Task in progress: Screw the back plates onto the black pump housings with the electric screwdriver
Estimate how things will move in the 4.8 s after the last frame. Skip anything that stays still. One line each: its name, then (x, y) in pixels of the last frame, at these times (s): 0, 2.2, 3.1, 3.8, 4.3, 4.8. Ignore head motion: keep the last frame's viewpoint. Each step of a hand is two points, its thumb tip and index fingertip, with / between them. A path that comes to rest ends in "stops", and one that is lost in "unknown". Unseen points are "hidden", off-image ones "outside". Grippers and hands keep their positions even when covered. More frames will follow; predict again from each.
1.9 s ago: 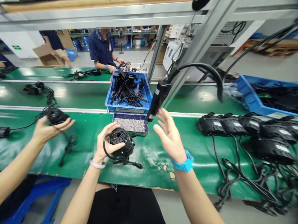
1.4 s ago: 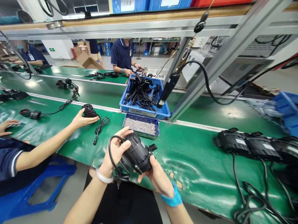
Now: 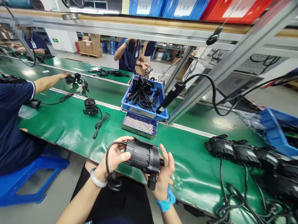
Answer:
black pump housing with cord: (142, 156) (205, 142) stops
black pump housing with cord: (90, 106) (90, 116) (133, 136) (134, 142) stops
left hand: (131, 153)/(132, 138) (97, 120)/(85, 111) (133, 148)/(131, 130) (128, 146)/(130, 129) unknown
right hand: (144, 163)/(168, 150) (133, 149)/(132, 144) (183, 169)/(170, 165) (140, 130)/(141, 132) (140, 135)/(142, 135) (147, 129)/(147, 130)

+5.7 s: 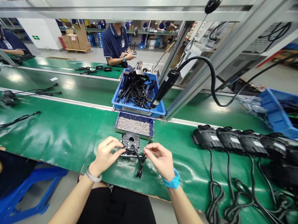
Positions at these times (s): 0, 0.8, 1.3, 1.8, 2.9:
left hand: (124, 149)/(124, 145) (127, 152)/(126, 134) (126, 153)/(126, 134) (126, 131)/(126, 130) (127, 140)/(128, 141)
right hand: (144, 149)/(144, 150) (140, 152)/(137, 153) (141, 155)/(136, 153) (136, 133)/(138, 131) (150, 133)/(148, 134)

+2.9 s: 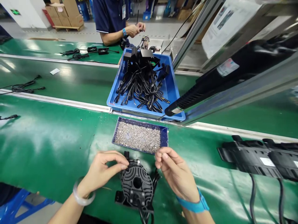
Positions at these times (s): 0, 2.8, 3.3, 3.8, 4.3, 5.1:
black electric screwdriver: (223, 76) (223, 76) (210, 81) hidden hidden hidden
black pump housing with cord: (136, 185) (136, 175) (132, 169) (129, 164) (131, 172) (132, 175)
left hand: (128, 165)/(129, 167) (123, 171)/(119, 143) unknown

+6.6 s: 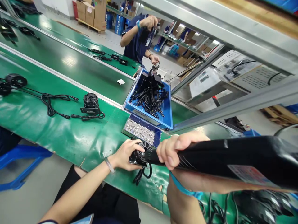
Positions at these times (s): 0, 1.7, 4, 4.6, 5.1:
black electric screwdriver: (223, 161) (295, 150) (190, 110) stops
black pump housing with cord: (141, 154) (140, 150) hidden (192, 154) (192, 154)
black pump housing with cord: (91, 105) (91, 105) (91, 105) (91, 105) (99, 123)
left hand: (142, 169)/(143, 150) (144, 161)/(143, 143) (155, 186)/(171, 190) (92, 110)/(84, 94) (104, 134)/(89, 113)

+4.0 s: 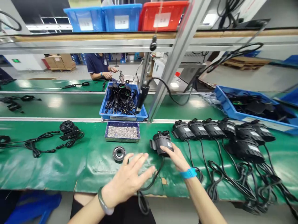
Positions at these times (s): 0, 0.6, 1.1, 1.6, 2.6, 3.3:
black pump housing with cord: (69, 130) (72, 133) (77, 143) (118, 150) (119, 153) (119, 153)
left hand: (142, 173)/(154, 169) (74, 136)/(63, 126) (86, 151)/(69, 139) (123, 162)/(116, 143) (118, 141)/(118, 139) (105, 139)/(108, 140)

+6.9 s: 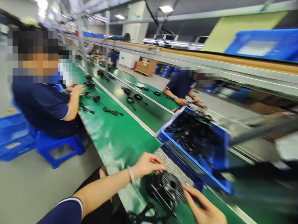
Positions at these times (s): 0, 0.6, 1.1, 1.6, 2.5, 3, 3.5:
black electric screwdriver: (261, 184) (261, 184) (261, 184) (261, 184) (271, 190) hidden outside
black pump housing with cord: (167, 190) (163, 192) (165, 189) (158, 185) (151, 180) (159, 185) (159, 187)
left hand: (172, 166)/(167, 167) (162, 174)/(161, 173) (157, 184)/(164, 174) (153, 195)/(154, 169) (148, 185)/(154, 170) (156, 199)/(159, 178) (155, 202)/(160, 182)
right hand: (179, 189)/(178, 188) (176, 201)/(174, 190) (180, 194)/(171, 182) (168, 192)/(166, 179) (247, 170)/(253, 167) unknown

